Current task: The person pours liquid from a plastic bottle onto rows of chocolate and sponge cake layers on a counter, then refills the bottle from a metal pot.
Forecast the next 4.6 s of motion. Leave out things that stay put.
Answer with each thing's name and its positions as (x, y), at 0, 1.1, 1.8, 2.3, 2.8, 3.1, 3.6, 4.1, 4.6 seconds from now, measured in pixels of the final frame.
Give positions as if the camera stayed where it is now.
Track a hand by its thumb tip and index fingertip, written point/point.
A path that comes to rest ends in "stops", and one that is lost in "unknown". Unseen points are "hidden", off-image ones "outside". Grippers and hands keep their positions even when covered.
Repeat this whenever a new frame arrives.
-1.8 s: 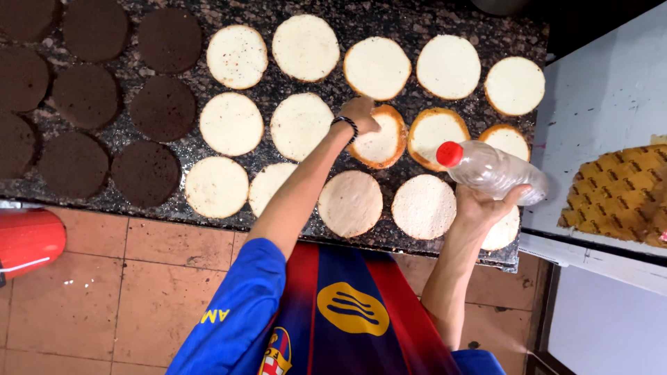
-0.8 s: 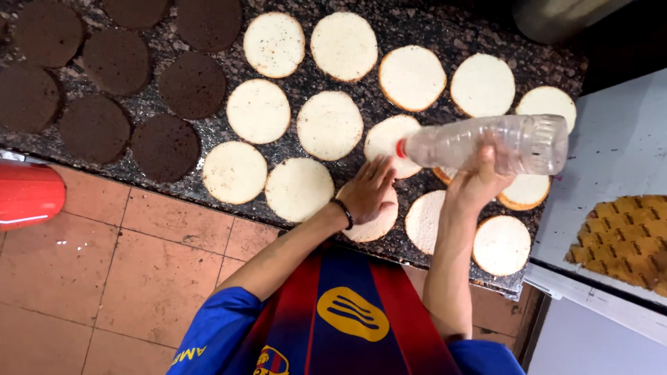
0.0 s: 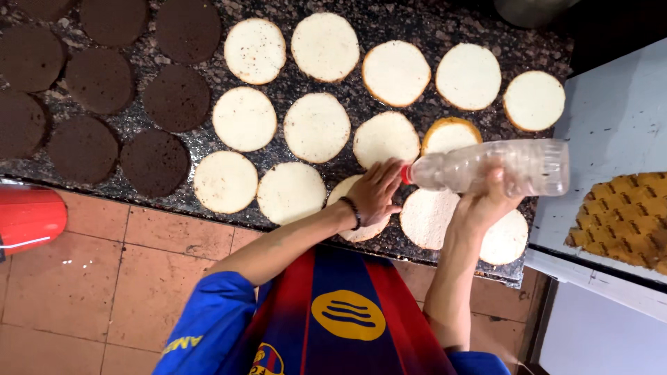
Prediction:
clear plastic bottle: (490, 169) (489, 45) (510, 76) (529, 120) (507, 63) (483, 45) (508, 59) (517, 49) (485, 149)
red bottle cap: (405, 174) (400, 58) (424, 80) (445, 92) (412, 58) (391, 58) (419, 77) (432, 55) (422, 115)
round vanilla sponge layer: (396, 73) (396, 73) (396, 73) (410, 64) (396, 67) stops
left hand: (403, 205)/(403, 166) (398, 135)/(397, 95) (415, 124)/(420, 83) (411, 62)/(408, 56) (398, 141)/(399, 99) (399, 135)/(397, 95) (429, 128)/(427, 83) (409, 91)/(400, 48) (423, 161)/(419, 127)
right hand: (489, 168)/(531, 159) (489, 40)/(514, 34) (500, 73)/(544, 71) (545, 124)/(556, 119) (513, 64)/(532, 61) (477, 45)/(516, 43) (498, 59)/(549, 53) (504, 47)/(538, 44) (508, 159)/(500, 136)

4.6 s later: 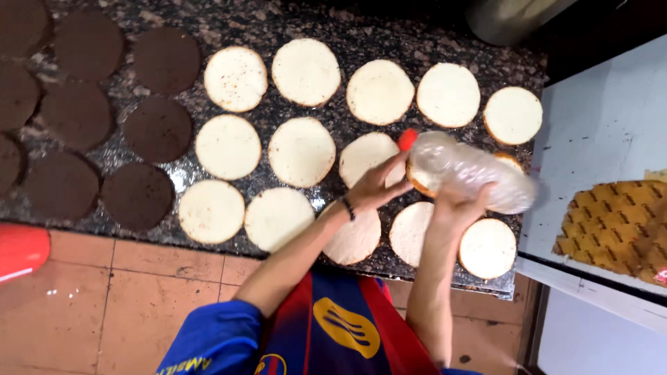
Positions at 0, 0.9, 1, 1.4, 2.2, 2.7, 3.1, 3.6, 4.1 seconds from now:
clear plastic bottle: (471, 172) outside outside outside outside outside outside outside outside
red bottle cap: (407, 140) outside outside outside outside outside outside outside outside
left hand: (411, 184)/(405, 150) (63, 308)/(6, 303) outside outside outside outside outside outside outside
right hand: (493, 182)/(484, 158) (147, 260)/(145, 259) (76, 293)/(74, 291) outside outside outside outside outside outside

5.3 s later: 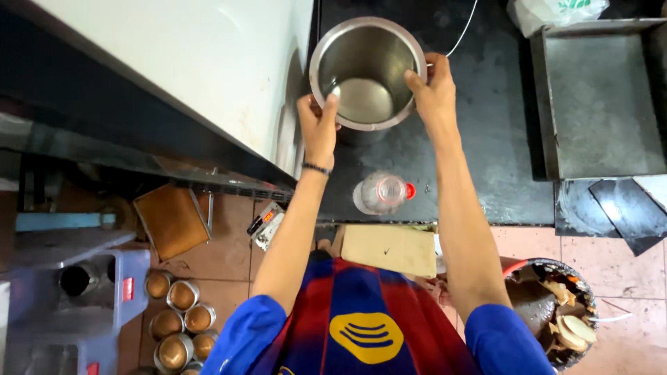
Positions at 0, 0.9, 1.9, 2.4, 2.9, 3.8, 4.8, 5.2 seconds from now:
steel pot: (368, 74) (434, 85) (447, 102) (452, 103) (458, 103) (463, 103) (462, 106) (468, 107)
left hand: (333, 103)/(324, 99) (347, 87)/(324, 110) (355, 97)/(333, 114) (356, 101)/(327, 122) (358, 102)/(326, 124) (362, 101)/(328, 121) (359, 103)/(328, 119) (362, 107)/(331, 122)
right hand: (411, 74)/(426, 61) (489, 90)/(507, 118) (506, 108)/(516, 130) (510, 114)/(522, 138) (514, 119)/(528, 145) (528, 117)/(545, 132) (538, 124)/(557, 133) (542, 128)/(559, 135)

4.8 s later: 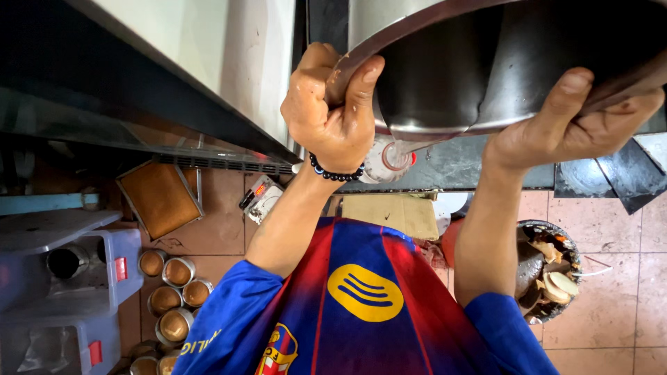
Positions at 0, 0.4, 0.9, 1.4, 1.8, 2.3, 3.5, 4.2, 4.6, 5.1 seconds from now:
clear plastic bottle: (386, 160) (386, 160) (386, 160) (386, 160) (386, 160) (386, 160) (448, 246) outside outside outside
red bottle cap: (414, 158) (414, 158) (414, 158) (414, 158) (414, 158) (411, 155) (446, 258) outside outside outside
steel pot: (500, 57) (508, 59) (513, 61) (513, 69) (473, 66) (371, 41) (412, 44) hidden hidden hidden
left hand: (376, 58)/(340, 78) (380, 63)/(343, 82) (386, 74)/(344, 92) (385, 80)/(342, 97) (364, 44)/(337, 67) (333, 64)/(328, 52) (461, 278)/(481, 244) outside outside outside
right hand: (579, 78)/(594, 89) (583, 83)/(596, 91) (602, 92)/(655, 77) (608, 102)/(666, 88) (544, 51)/(560, 59) (410, 148)/(412, 128) (463, 279)/(483, 257) outside outside outside

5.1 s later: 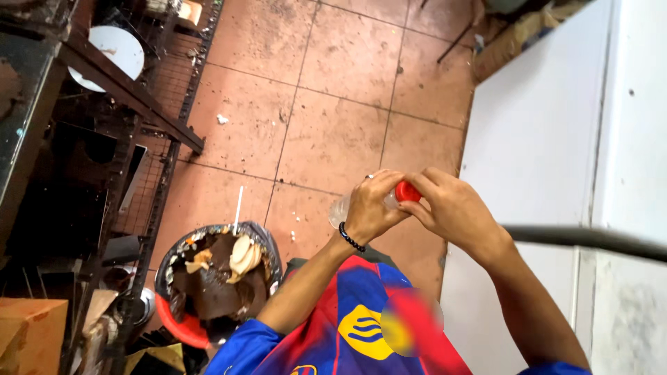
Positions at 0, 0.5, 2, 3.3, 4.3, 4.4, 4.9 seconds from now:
clear plastic bottle: (365, 205) (380, 7) outside outside outside outside outside
red bottle cap: (407, 192) (384, 27) outside outside outside outside outside
left hand: (414, 208)/(406, 180) (395, 29)/(385, 8) outside outside outside outside outside
right hand: (407, 205)/(409, 181) (375, 30)/(388, 14) outside outside outside outside outside

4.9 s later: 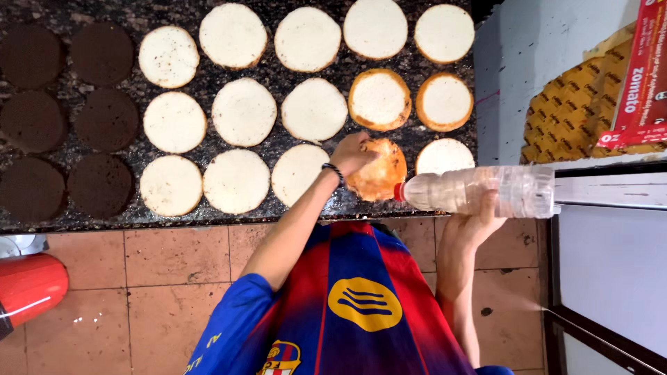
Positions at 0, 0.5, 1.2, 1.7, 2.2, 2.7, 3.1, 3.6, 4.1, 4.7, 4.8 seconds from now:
clear plastic bottle: (479, 192) (512, 156) (476, 66) (505, 98) (528, 96) (493, 53) (504, 39) (516, 48) outside (518, 24) (526, 25)
red bottle cap: (399, 192) (424, 165) (396, 97) (419, 106) (434, 99) (405, 67) (415, 57) (443, 47) (387, 25) (441, 10) (451, 12)
round vanilla sponge layer: (379, 100) (379, 100) (379, 100) (382, 98) (388, 85) (376, 92) stops
round vanilla sponge layer: (375, 28) (375, 28) (375, 28) (375, 28) (375, 28) (375, 28) (375, 28) (375, 28) (375, 28) (388, 24) (391, 3)
left hand: (378, 155)/(370, 140) (398, 220)/(397, 183) (401, 147)/(390, 112) (389, 114)/(379, 78) (384, 99)/(391, 87) (399, 159)/(394, 125) (395, 114)/(378, 77) (408, 120)/(411, 91) (387, 75)/(380, 46) (386, 19)/(386, 9) (387, 29)/(395, 19)
right hand: (494, 195)/(510, 174) (530, 158)/(526, 137) (478, 61)/(498, 38) (518, 94)/(539, 94) (558, 100)/(546, 77) (499, 55)/(521, 45) (505, 39)/(544, 30) (548, 48)/(534, 49) outside (546, 19)/(546, 16) (567, 23)/(556, 25)

